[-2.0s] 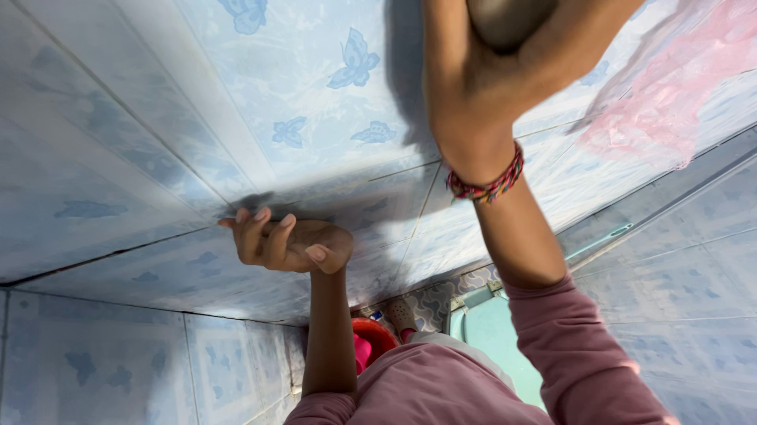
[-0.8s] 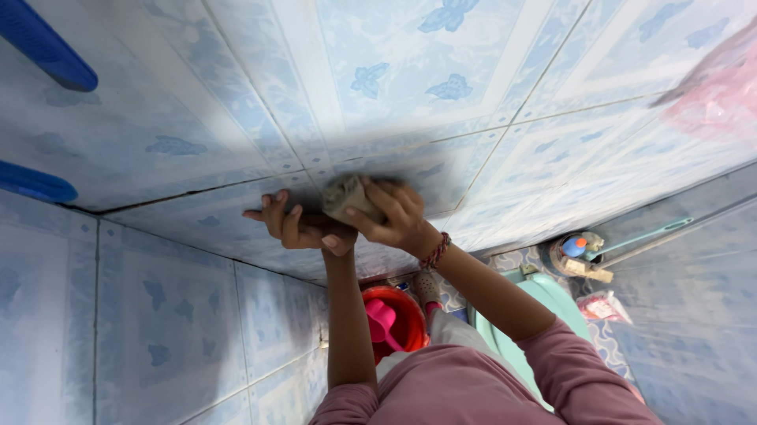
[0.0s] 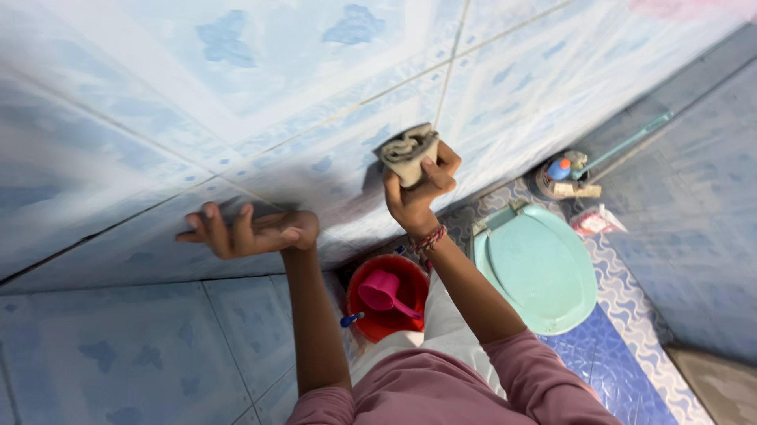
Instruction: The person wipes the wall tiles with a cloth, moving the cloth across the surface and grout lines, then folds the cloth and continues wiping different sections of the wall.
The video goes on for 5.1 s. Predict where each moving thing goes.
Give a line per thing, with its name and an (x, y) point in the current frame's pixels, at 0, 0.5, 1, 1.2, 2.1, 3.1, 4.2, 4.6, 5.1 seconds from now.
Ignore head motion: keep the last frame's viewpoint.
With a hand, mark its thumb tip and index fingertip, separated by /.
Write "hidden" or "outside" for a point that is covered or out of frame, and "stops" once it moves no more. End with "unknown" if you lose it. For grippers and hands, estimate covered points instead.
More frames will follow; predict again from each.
folded beige cloth: (409, 153) (430, 135) (398, 133) (354, 146) (310, 188) (423, 155) (391, 150) (408, 174) (459, 137)
left hand: (283, 236)/(251, 202) (294, 231)/(266, 200) (301, 231)/(271, 212) (305, 237)/(277, 226) (302, 241)/(273, 235) (316, 219)/(293, 217) (309, 221)/(284, 197) (305, 224)/(281, 207) (294, 224)/(275, 216)
right hand: (394, 161)/(429, 160) (403, 147)/(447, 148) (377, 148)/(428, 144) (350, 162)/(362, 140) (313, 200)/(323, 179) (408, 160)/(442, 162) (357, 175)/(412, 160) (379, 194)/(425, 180) (425, 157)/(484, 150)

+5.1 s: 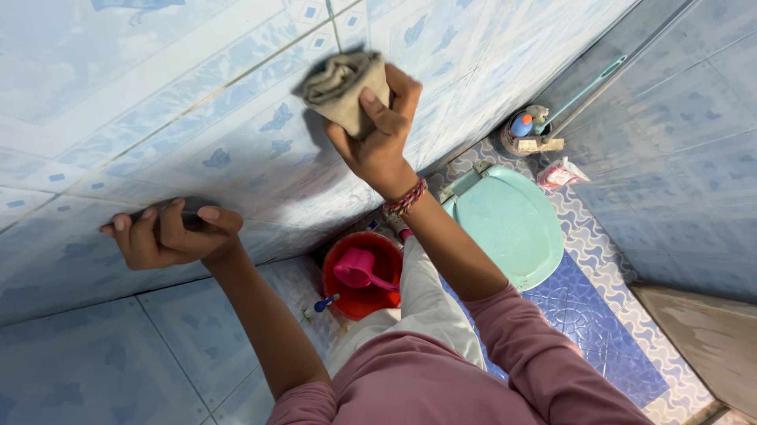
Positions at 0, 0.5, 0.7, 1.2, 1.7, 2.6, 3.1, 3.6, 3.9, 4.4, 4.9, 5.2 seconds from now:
folded beige cloth: (348, 92) (376, 91) (428, 43) outside (357, 50) outside outside outside outside outside outside outside
left hand: (198, 211)/(178, 205) (193, 214)/(174, 209) (180, 219)/(161, 209) (288, 171)/(269, 162) (293, 102)/(274, 74) (274, 83)/(265, 60) (269, 89)/(263, 65) (269, 80)/(264, 62) (268, 78)/(262, 60) (269, 75)/(265, 58) (264, 70)/(259, 53) (265, 72)/(259, 51)
right hand: (322, 119)/(371, 102) (360, 105)/(396, 89) (408, 56)/(453, 45) outside (339, 80)/(381, 50) outside outside outside outside outside outside outside

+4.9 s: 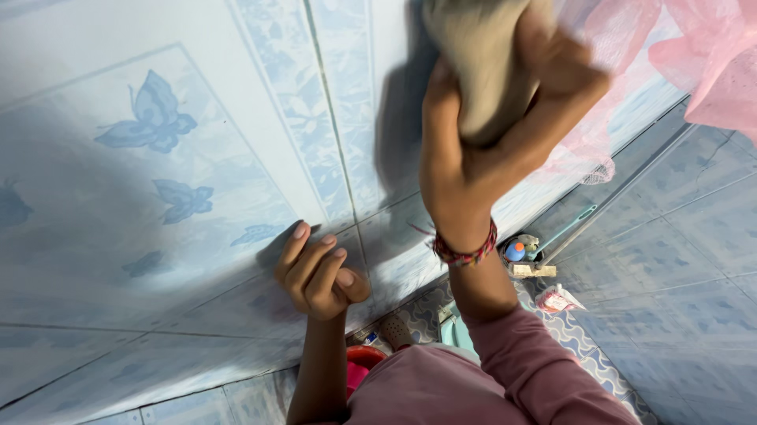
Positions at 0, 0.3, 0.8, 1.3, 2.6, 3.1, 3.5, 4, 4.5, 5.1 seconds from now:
folded beige cloth: (485, 59) (416, 163) (455, 38) (365, 159) outside (509, 36) outside (482, 83) (570, 29) (488, 49)
left hand: (339, 266)/(335, 251) (340, 268)/(336, 250) (338, 273)/(333, 254) (333, 272)/(330, 254) (322, 271)/(322, 254) (325, 271)/(322, 253) (324, 268)/(322, 252) (322, 267)/(321, 249) (323, 270)/(322, 255) (321, 276)/(322, 259)
right hand: (450, 74)/(526, 66) (393, 183)/(443, 170) (402, 34)/(507, 6) (323, 190)/(382, 161) outside (469, 49)/outside outside (456, 101)/(537, 64) (547, 10)/outside (449, 58)/(547, 4)

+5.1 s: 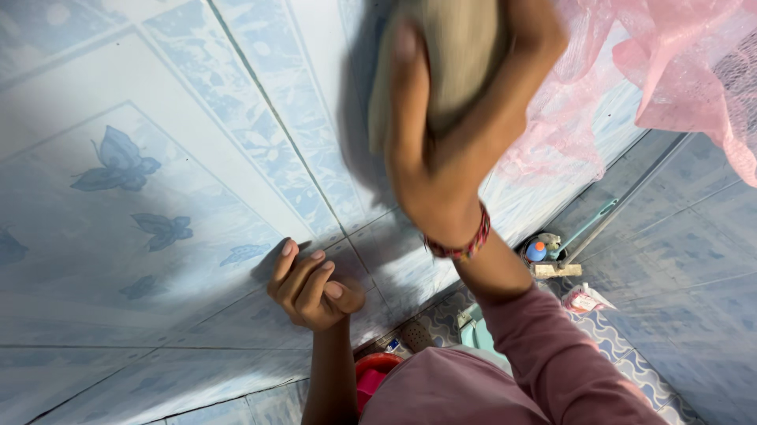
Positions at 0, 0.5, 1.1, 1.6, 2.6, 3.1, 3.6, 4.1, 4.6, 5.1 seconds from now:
folded beige cloth: (452, 57) (408, 141) (390, 143) (389, 201) (516, 154) (398, 233) (488, 188) (405, 252) (493, 197) (392, 246)
left hand: (324, 283)/(326, 267) (322, 280)/(321, 264) (325, 282)/(323, 264) (321, 284)/(320, 265) (332, 280)/(332, 263) (352, 292)/(348, 282) (331, 287)/(328, 278) (335, 284)/(330, 272) stops
right hand: (417, 69)/(500, 11) (385, 164)/(447, 128) (358, 140)/(423, 117) (369, 229)/(405, 192) (506, 157)/(550, 141) (395, 243)/(414, 226) (466, 194)/(507, 179) (393, 266)/(422, 253) (487, 197)/(514, 185) (386, 257)/(416, 244)

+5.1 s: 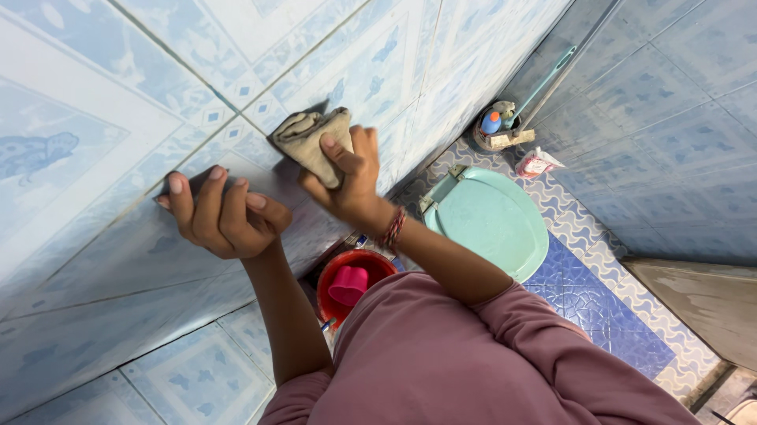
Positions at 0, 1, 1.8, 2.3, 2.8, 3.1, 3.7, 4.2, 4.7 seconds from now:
folded beige cloth: (312, 142) (354, 113) (339, 127) (409, 84) (322, 147) (430, 75) (316, 159) (408, 87) (318, 166)
left hand: (245, 196)/(239, 183) (237, 201)/(233, 186) (243, 196)/(237, 183) (242, 203)/(237, 188) (237, 200)/(234, 186) (236, 197)/(231, 182) (233, 194)/(228, 181) (230, 199)/(226, 184) (226, 193)/(222, 180)
right hand: (310, 157)/(341, 133) (335, 144)/(364, 105) (337, 146)/(359, 121) (397, 92)/(425, 76) (314, 166)/(337, 141) (421, 83)/(453, 68) (310, 187)/(312, 166) (400, 96)/(420, 81) (320, 182)/(342, 156)

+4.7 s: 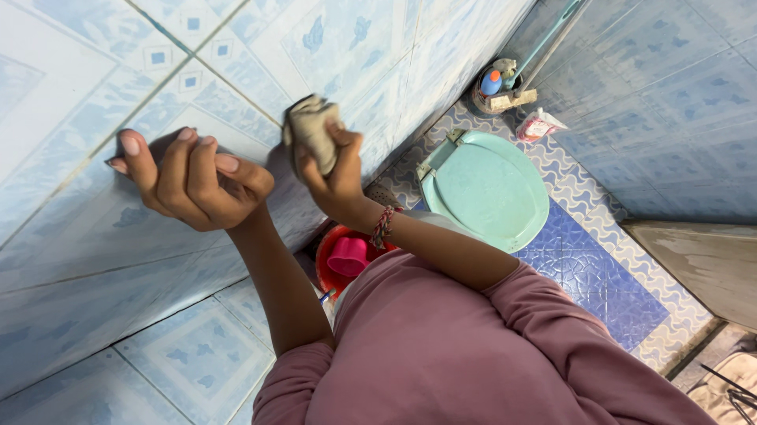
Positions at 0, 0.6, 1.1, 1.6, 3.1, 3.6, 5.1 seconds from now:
folded beige cloth: (312, 132) (393, 77) (305, 162) (399, 82) (359, 138) (369, 93) (362, 55)
right hand: (315, 150)/(338, 121) (391, 82)/(412, 67) (307, 174)/(315, 156) (400, 86)/(417, 70) (358, 148)/(372, 135) (357, 118)/(398, 102) (354, 62)/(391, 33)

